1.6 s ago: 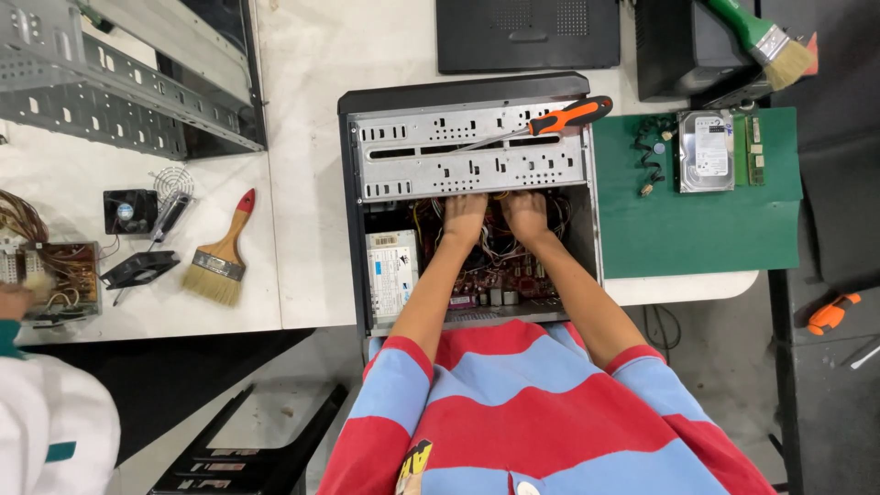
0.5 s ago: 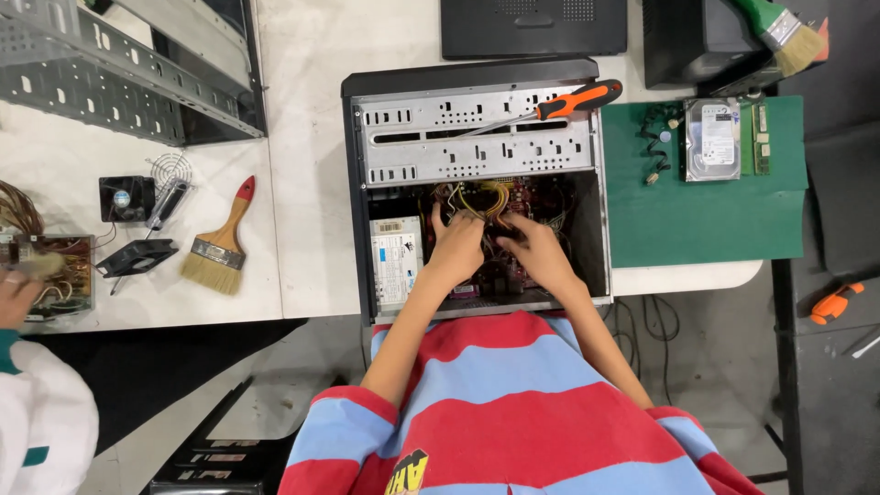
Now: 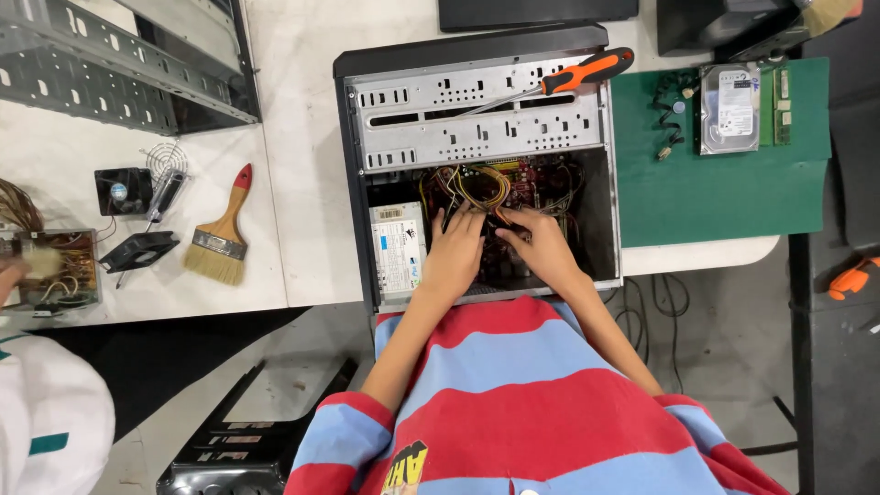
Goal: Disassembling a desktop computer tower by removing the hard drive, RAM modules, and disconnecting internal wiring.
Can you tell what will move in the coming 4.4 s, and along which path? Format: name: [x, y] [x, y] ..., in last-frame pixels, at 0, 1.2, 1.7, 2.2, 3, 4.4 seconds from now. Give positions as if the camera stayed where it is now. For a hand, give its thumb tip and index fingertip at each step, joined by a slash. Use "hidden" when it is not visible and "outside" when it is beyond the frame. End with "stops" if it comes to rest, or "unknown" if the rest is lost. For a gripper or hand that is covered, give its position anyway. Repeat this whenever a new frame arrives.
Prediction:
multicolored front-panel wire bundle: [467, 203] [479, 208] [490, 208] [490, 208] [490, 208] [528, 174]
long power cable with two black SATA connectors: hidden hidden [506, 278] [455, 270] [480, 287] [480, 287]
left hand: [482, 237]/[485, 213] [475, 240]/[481, 227] [479, 270]/[482, 264] [361, 204]/[381, 201] [475, 230]/[468, 210] [555, 220]/[542, 185]
right hand: [497, 228]/[496, 210] [510, 221]/[509, 214] [532, 183]/[523, 185] [522, 187]/[534, 171] [549, 173]/[542, 151] [563, 166]/[562, 166]

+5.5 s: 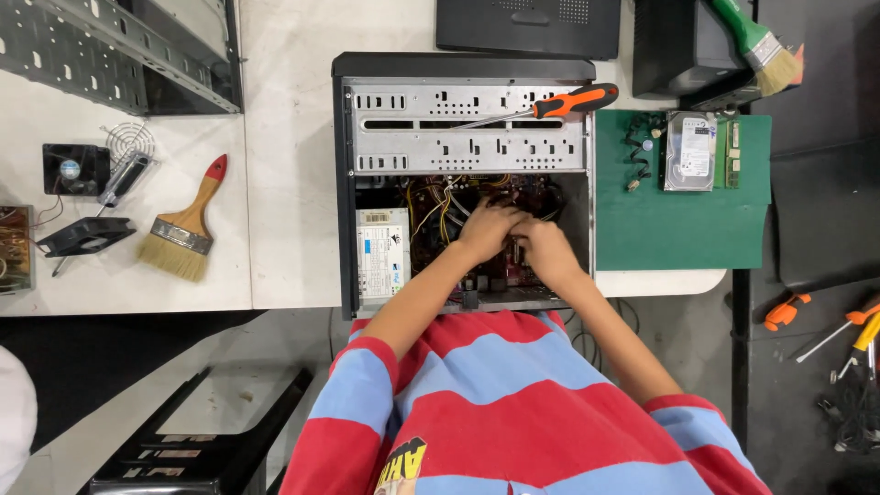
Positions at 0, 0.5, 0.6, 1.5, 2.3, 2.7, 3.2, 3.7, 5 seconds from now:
multicolored front-panel wire bundle: [520, 228] [518, 205] [520, 201] [523, 200] [524, 206] [537, 227] stops
left hand: [507, 237]/[527, 215] [513, 238]/[524, 224] [514, 235]/[520, 225] [534, 231]/[534, 213] [511, 207]/[522, 201] [514, 242]/[536, 236] [510, 254]/[531, 238] [515, 253]/[521, 238] [516, 245]/[529, 231]
right hand: [519, 240]/[511, 235] [543, 200]/[536, 196] [544, 201]/[536, 195] [547, 208]/[543, 208] [551, 243]/[539, 248] [536, 254]/[532, 257] [530, 257]/[531, 262] stops

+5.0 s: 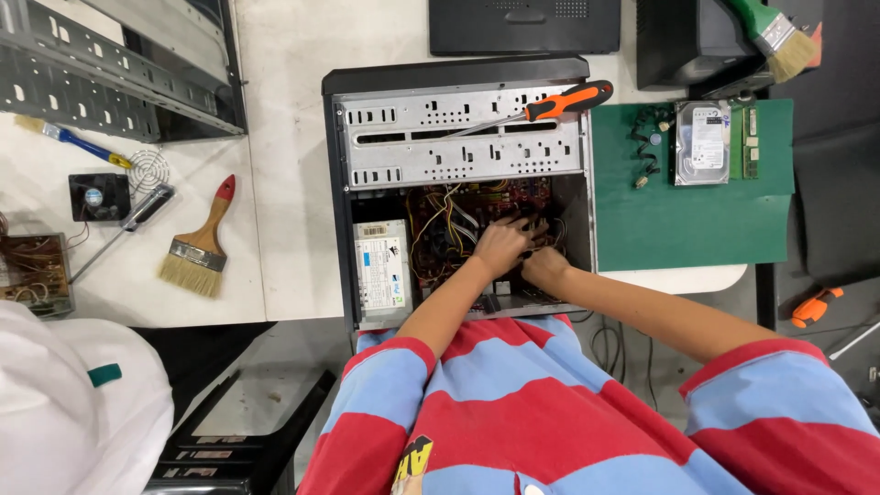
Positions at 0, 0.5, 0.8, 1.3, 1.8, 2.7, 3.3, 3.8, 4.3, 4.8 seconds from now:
multicolored front-panel wire bundle: [536, 242] [529, 229] [542, 256] [332, 251] [273, 192] [341, 219] [305, 197] stops
long power cable with two black SATA connectors: [466, 318] [466, 318] [466, 318] [466, 318] [466, 318] [403, 265] [299, 225] stops
left hand: [520, 258]/[533, 243] [529, 244]/[534, 238] [535, 255]/[540, 251] [369, 229]/[345, 219] [210, 163]/[208, 171] [287, 258]/[313, 259] [239, 302]/[260, 284] [307, 213]/[268, 200] [410, 185]/[358, 151] [406, 188]/[355, 154]
right hand: [537, 268]/[539, 273] [547, 242]/[544, 248] [543, 253]/[540, 249] [529, 245]/[527, 238] [476, 269]/[475, 263] [422, 251]/[407, 252] [304, 308]/[274, 278] [444, 284]/[440, 282] [424, 277]/[428, 259] [423, 276]/[423, 263]

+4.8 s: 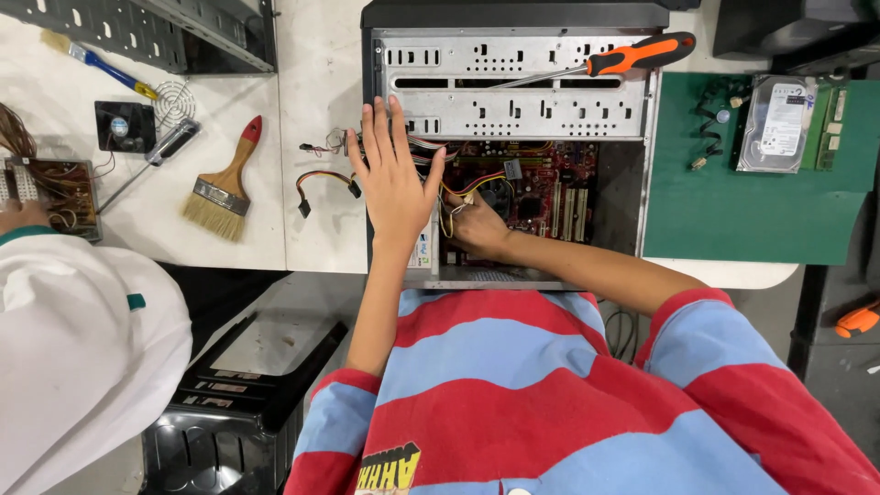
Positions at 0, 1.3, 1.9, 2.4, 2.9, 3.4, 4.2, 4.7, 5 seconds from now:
multicolored front-panel wire bundle: [338, 140] [338, 140] [338, 140] [338, 140] [338, 140] [337, 141] [338, 155] [424, 150] [406, 169]
long power cable with two black SATA connectors: [327, 175] [327, 175] [327, 175] [327, 175] [327, 175] [327, 175] [317, 164] [314, 213] [299, 201]
short power cable bunch with dark connector: [487, 179] [487, 179] [487, 179] [487, 179] [487, 179] [486, 181] [464, 202] [473, 190] [462, 188]
left hand: [445, 143]/[394, 100] [442, 148]/[390, 105] [438, 147]/[385, 106] [435, 148]/[383, 105] [439, 145]/[387, 103] [441, 156]/[420, 138] [416, 182]/[408, 166] [447, 149]/[439, 148] [375, 197]/[388, 153]
right hand: [448, 240]/[450, 227] [447, 242]/[450, 217] [443, 234]/[455, 231] [451, 236]/[445, 223] [446, 232]/[455, 225] [497, 191]/[511, 163] [467, 223]/[459, 197] [468, 180]/[451, 146] [441, 156]/[440, 151]

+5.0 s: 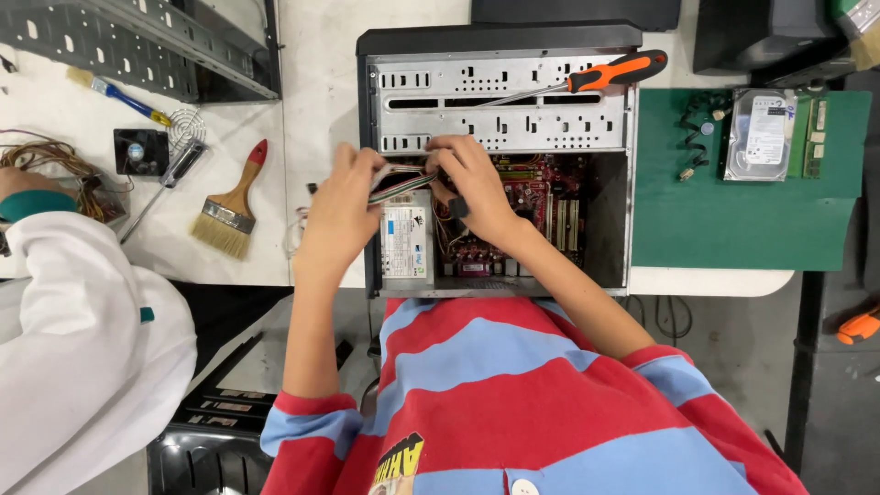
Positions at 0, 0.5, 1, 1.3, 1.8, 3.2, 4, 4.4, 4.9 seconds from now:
multicolored front-panel wire bundle: [401, 187] [423, 109] [476, 129] [501, 66] [485, 77] [485, 137] [491, 127] [513, 139] [555, 144]
long power cable with two black SATA connectors: [300, 220] [305, 90] [302, 189] [325, 208] [351, 211] [335, 191] stops
left hand: [370, 213]/[381, 172] [425, 150]/[366, 110] [296, 131]/[314, 118] [274, 195]/[301, 183] [323, 223]/[333, 257] [485, 153]/[473, 125] [465, 134]/[464, 107] [427, 142]/[436, 159] [565, 199]/[575, 155]
right hand: [432, 174]/[431, 170] [434, 162]/[439, 153] [488, 155]/[479, 175] [489, 69]/[481, 48] [455, 40]/[506, 24] [462, 177]/[450, 177] [432, 165]/[426, 169] [493, 133]/[479, 138] [471, 185]/[467, 168]

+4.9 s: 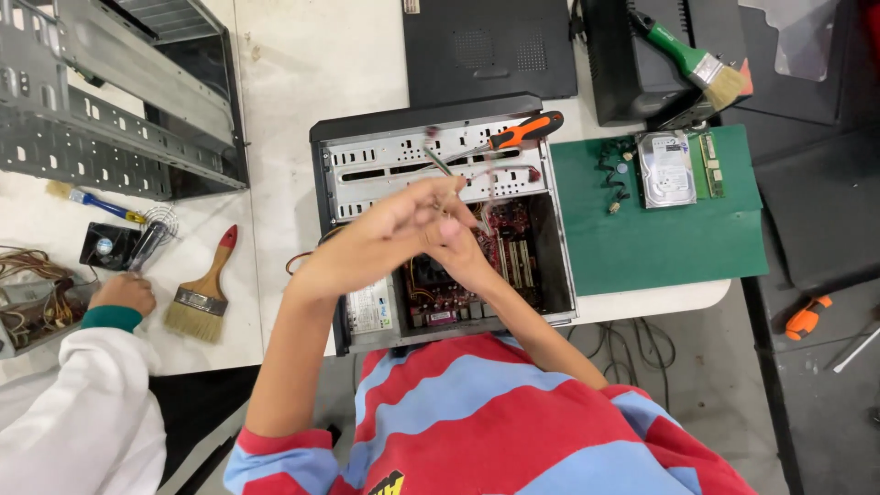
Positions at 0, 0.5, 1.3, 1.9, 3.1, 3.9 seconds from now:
multicolored front-panel wire bundle: [470, 190] [475, 238] [403, 123] [384, 144] [409, 139] [409, 139]
long power cable with two black SATA connectors: [296, 258] [296, 258] [296, 258] [296, 258] [349, 228] [293, 298]
short power cable bunch with dark connector: hidden hidden hidden [466, 216] [421, 241] [345, 233]
left hand: [461, 224]/[477, 194] [419, 278]/[437, 211] [419, 152]/[414, 155] [391, 140]/[384, 151] [355, 206]/[354, 217] [334, 221]/[331, 207]
right hand: [417, 237]/[412, 222] [445, 269]/[409, 239] [430, 137]/[455, 88] [419, 218]/[436, 210] [360, 249]/[383, 242] [316, 298]/[326, 230]

